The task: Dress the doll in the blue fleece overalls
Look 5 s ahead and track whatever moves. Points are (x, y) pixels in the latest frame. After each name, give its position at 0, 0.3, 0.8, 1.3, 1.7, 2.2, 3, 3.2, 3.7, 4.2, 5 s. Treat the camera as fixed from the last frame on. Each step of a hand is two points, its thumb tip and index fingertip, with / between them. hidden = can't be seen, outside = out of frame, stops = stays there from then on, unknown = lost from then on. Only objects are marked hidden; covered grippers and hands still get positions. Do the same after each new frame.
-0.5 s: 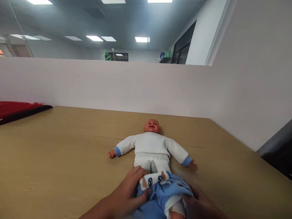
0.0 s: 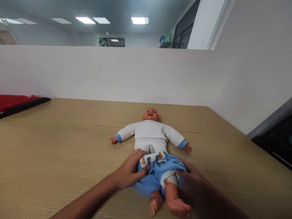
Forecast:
blue fleece overalls: (156, 174) (157, 172) (156, 173) (156, 172) (157, 172) (156, 172) (159, 166) (159, 167) (159, 167) (158, 166) (154, 161)
left hand: (150, 167)/(147, 165) (150, 166)/(147, 165) (151, 166)/(148, 164) (151, 167)/(148, 164) (150, 166)/(147, 164) (151, 166)/(149, 162) (154, 151)/(151, 152) (155, 154)/(151, 153) (151, 151)/(150, 150) (146, 152)/(142, 153) (142, 138)/(141, 139)
right hand: (176, 171)/(167, 161) (174, 170)/(167, 159) (176, 169)/(169, 159) (178, 168)/(171, 157) (177, 168)/(170, 157) (176, 170)/(170, 160) (173, 151)/(171, 152) (173, 148)/(171, 150) (171, 150)/(168, 150) (165, 140)/(164, 143) (166, 142)/(165, 143)

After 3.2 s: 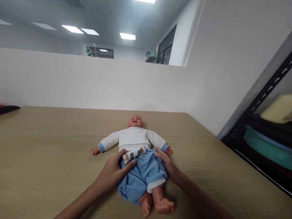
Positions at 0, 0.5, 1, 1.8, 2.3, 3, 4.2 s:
baby doll in white outfit: (134, 141) (134, 141) (134, 141) (134, 141) (134, 141) (134, 141) (139, 145)
blue fleece overalls: (141, 173) (140, 173) (140, 172) (137, 168) (137, 163) (140, 159) (124, 158)
left hand: (136, 160)/(133, 159) (132, 157)/(132, 156) (128, 159)/(125, 161) (124, 145)/(124, 147) (127, 142)/(124, 147) (125, 144)/(122, 150) (108, 133)/(108, 135)
right hand: (154, 153)/(153, 155) (152, 154)/(151, 155) (147, 145)/(147, 149) (148, 147)/(148, 148) (153, 144)/(153, 148) (148, 132)/(148, 131) (126, 134)/(120, 133)

